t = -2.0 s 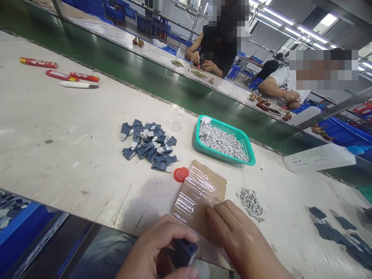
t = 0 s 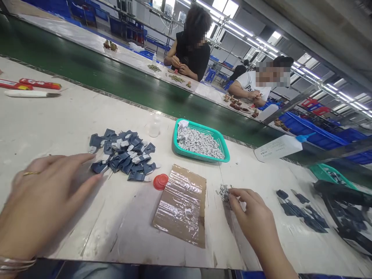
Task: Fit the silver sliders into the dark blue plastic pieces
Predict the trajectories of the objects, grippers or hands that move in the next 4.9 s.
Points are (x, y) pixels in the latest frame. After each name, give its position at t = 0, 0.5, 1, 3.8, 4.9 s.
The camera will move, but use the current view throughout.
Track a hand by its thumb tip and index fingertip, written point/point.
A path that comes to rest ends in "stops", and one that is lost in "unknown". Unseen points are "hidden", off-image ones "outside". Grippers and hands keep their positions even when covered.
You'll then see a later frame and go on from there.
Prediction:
dark blue plastic piece: (48, 200) outside stops
dark blue plastic piece: (99, 167) (117, 196) (148, 247) hidden (8, 185)
right hand: (232, 195)/(229, 192) (225, 191)/(220, 200) (220, 191)/(218, 198) (224, 198)/(223, 200) (224, 204)/(224, 202)

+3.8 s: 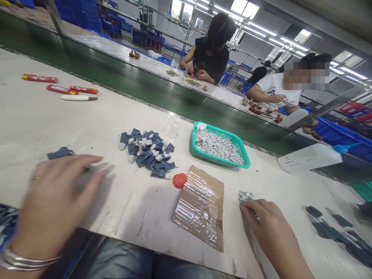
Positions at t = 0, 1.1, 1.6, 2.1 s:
dark blue plastic piece: hidden (150, 203) (163, 222) (172, 231)
small silver slider: hidden hidden (228, 212) (205, 213)
right hand: (245, 205)/(243, 207) (245, 211)/(244, 210) (234, 214)/(233, 217) (210, 218)/(205, 220)

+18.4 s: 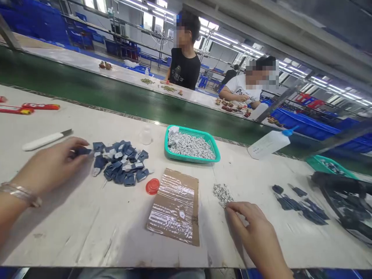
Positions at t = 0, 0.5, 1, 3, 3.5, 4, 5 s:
dark blue plastic piece: hidden (130, 235) (147, 257) (154, 273) (62, 236) outside outside
right hand: (230, 208)/(227, 206) (222, 199)/(221, 210) (215, 210)/(214, 214) unknown

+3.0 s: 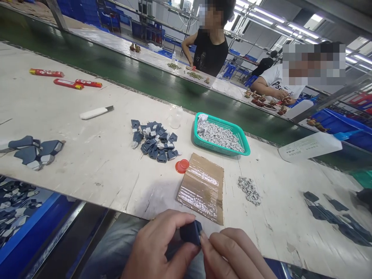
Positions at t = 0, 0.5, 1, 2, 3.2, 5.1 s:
dark blue plastic piece: (191, 232) (120, 187) (62, 149) stops
dark blue plastic piece: hidden hidden hidden hidden (156, 189) (186, 230)

